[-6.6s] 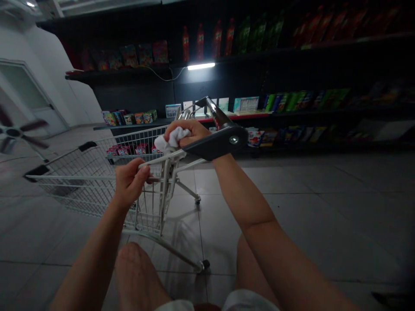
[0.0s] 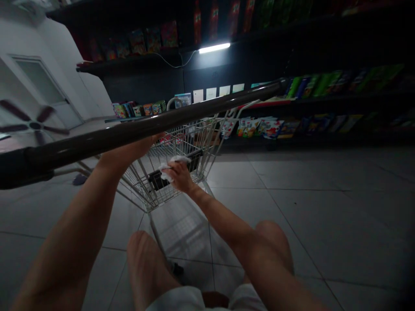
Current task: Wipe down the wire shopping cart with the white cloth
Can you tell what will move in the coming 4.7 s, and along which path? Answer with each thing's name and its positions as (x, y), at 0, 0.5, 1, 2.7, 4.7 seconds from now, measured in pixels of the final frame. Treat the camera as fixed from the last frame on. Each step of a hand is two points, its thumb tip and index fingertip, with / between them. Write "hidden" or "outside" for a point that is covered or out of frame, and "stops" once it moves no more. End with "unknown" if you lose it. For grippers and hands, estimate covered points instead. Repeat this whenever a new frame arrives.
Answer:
white cloth: (172, 167) hidden hidden (201, 132) hidden

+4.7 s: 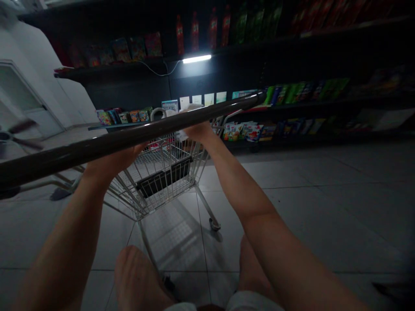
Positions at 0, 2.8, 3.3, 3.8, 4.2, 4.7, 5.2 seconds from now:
wire shopping cart: (156, 166) hidden hidden (146, 169) (148, 168) stops
white cloth: hidden (197, 149) (198, 165) (214, 141) (204, 166) (212, 155) (224, 137)

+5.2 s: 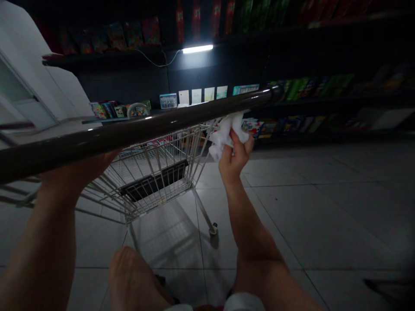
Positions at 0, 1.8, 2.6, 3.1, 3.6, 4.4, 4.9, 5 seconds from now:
wire shopping cart: (144, 166) (142, 179) (177, 177) (186, 165) (178, 173) (180, 166) stops
white cloth: (227, 134) (153, 100) (159, 180) (33, 131) (163, 146) (188, 207) (191, 174) (198, 150)
left hand: (125, 148)/(118, 130) (102, 167)/(83, 148) (161, 185)/(153, 163) (160, 144)/(151, 139) (136, 167)/(125, 151) (138, 165)/(127, 153) stops
right hand: (226, 143)/(224, 134) (195, 37)/(207, 116) (160, 199)/(154, 186) (27, 169)/(14, 153) (161, 159)/(155, 150) (186, 207)/(183, 203) (186, 181)/(185, 171) (183, 167)/(181, 159)

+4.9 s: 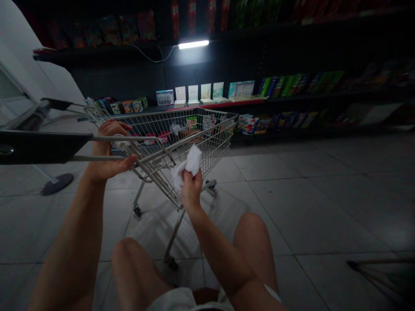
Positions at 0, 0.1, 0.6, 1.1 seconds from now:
white cloth: (188, 167) (194, 143) (162, 136) (174, 133)
left hand: (138, 157)/(129, 145) (138, 156)/(130, 144) (137, 156)/(127, 144) (123, 155)/(112, 137)
right hand: (183, 173)/(182, 164) (180, 159)/(178, 152) (169, 148)/(163, 143) (183, 133)/(179, 134)

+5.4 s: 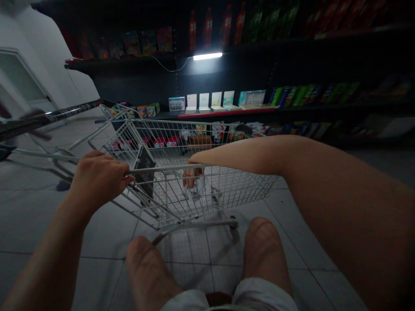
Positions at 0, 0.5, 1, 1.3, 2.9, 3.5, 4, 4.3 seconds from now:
wire shopping cart: (178, 177) (185, 178) (188, 177) (193, 176) (188, 167) (188, 169) stops
white cloth: hidden hidden (187, 160) (185, 169) (192, 201) (194, 188) (214, 171) (221, 186)
left hand: (130, 174)/(120, 177) (131, 176)/(118, 177) (173, 179)/(163, 164) (173, 182)/(156, 178) (200, 163)/(185, 165) (199, 162)/(183, 166) (194, 166)/(181, 170) (192, 166)/(177, 170)

